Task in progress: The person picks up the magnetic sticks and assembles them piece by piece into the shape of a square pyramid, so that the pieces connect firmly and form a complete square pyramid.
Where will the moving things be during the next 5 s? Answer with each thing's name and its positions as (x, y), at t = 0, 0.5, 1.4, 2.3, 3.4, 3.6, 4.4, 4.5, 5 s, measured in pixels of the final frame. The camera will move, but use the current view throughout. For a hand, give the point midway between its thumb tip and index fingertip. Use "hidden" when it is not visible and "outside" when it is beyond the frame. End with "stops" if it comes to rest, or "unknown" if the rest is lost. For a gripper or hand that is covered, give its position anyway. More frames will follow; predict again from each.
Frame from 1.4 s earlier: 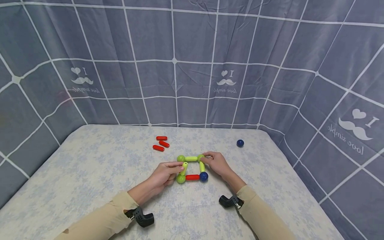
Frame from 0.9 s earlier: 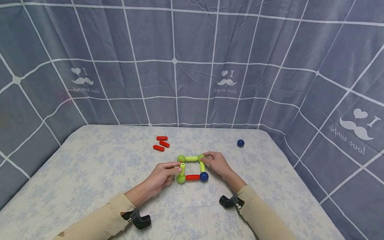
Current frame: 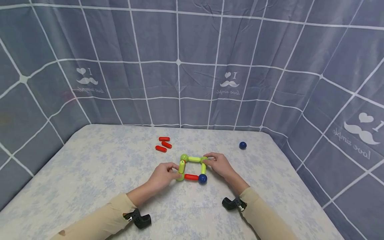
lime green magnetic stick: (182, 167) (177, 158) (181, 153) stops
left hand: (180, 174) (175, 163) (177, 156) (177, 156) (164, 150) stops
right hand: (200, 159) (203, 167) (202, 174) (197, 158) stops

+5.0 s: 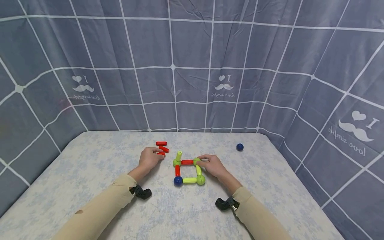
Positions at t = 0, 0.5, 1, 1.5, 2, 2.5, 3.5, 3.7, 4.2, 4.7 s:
lime green magnetic stick: (179, 156) (179, 156) (179, 156) (179, 156) (179, 156) (179, 156) (178, 157) (179, 156) (183, 153) (191, 153)
red magnetic stick: (161, 153) (163, 152) (165, 158) (168, 161) (172, 166) (176, 169) (178, 172) (178, 172) (174, 165) (175, 160)
left hand: (161, 155) (163, 153) (165, 156) (166, 158) (171, 163) (175, 166) (176, 179) (175, 179) (170, 171) (170, 164)
right hand: (194, 161) (194, 161) (194, 161) (194, 161) (193, 161) (193, 161) (193, 160) (193, 161) (196, 165) (199, 174)

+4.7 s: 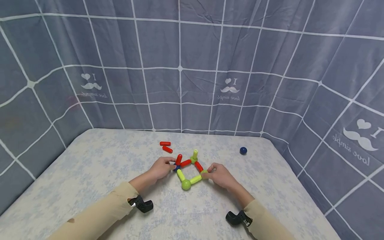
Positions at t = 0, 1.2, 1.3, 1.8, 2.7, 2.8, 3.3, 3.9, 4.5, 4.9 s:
left hand: (174, 164) (178, 160) (178, 160) (177, 159) (169, 150) stops
right hand: (203, 175) (202, 163) (200, 161) stops

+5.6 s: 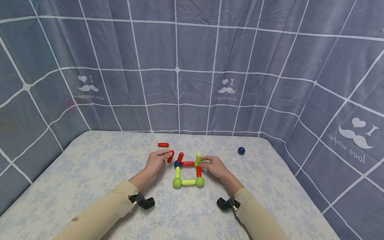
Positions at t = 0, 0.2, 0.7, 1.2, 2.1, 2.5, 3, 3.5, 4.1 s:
lime green magnetic stick: (199, 158) (199, 158) (199, 158) (199, 158) (199, 158) (199, 158) (199, 159) (201, 161) (199, 170)
red magnetic stick: (181, 157) (181, 157) (181, 157) (181, 157) (181, 157) (181, 157) (181, 156) (187, 152) (195, 155)
red magnetic stick: (171, 157) (171, 158) (174, 162) (176, 167) (178, 173) (178, 173) (177, 171) (173, 161) (177, 155)
left hand: (170, 152) (169, 154) (172, 158) (174, 163) (176, 169) (178, 175) (175, 178) (170, 167) (172, 159)
right hand: (196, 163) (196, 163) (196, 163) (196, 163) (196, 163) (196, 161) (196, 163) (199, 168) (197, 179)

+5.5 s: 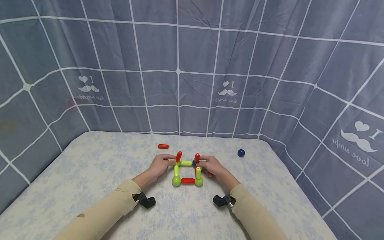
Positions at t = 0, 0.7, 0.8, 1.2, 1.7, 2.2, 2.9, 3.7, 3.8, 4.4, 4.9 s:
red magnetic stick: (163, 146) (163, 146) (163, 146) (164, 145) (165, 145) (165, 146) (166, 146) (165, 152) (166, 152) (168, 157) (171, 160)
left hand: (174, 161) (167, 146) (166, 146) (166, 145) (165, 146) (165, 148) (166, 148) (166, 148) (167, 148) (166, 151) (170, 156)

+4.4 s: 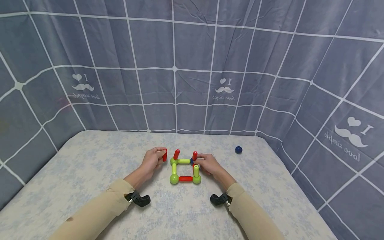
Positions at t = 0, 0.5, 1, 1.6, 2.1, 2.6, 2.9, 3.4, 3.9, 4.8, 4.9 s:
red magnetic stick: (165, 155) (169, 159) (172, 162) (174, 167) (176, 170) (176, 170) (176, 171) (179, 168) stops
left hand: (164, 150) (168, 155) (171, 158) (173, 164) (174, 166) (174, 169) (175, 170) (178, 169) (179, 168) (175, 155) (175, 154)
right hand: (191, 161) (191, 161) (191, 161) (191, 160) (192, 160) (198, 168) (193, 173) (191, 171) (190, 172) (195, 156) (193, 156)

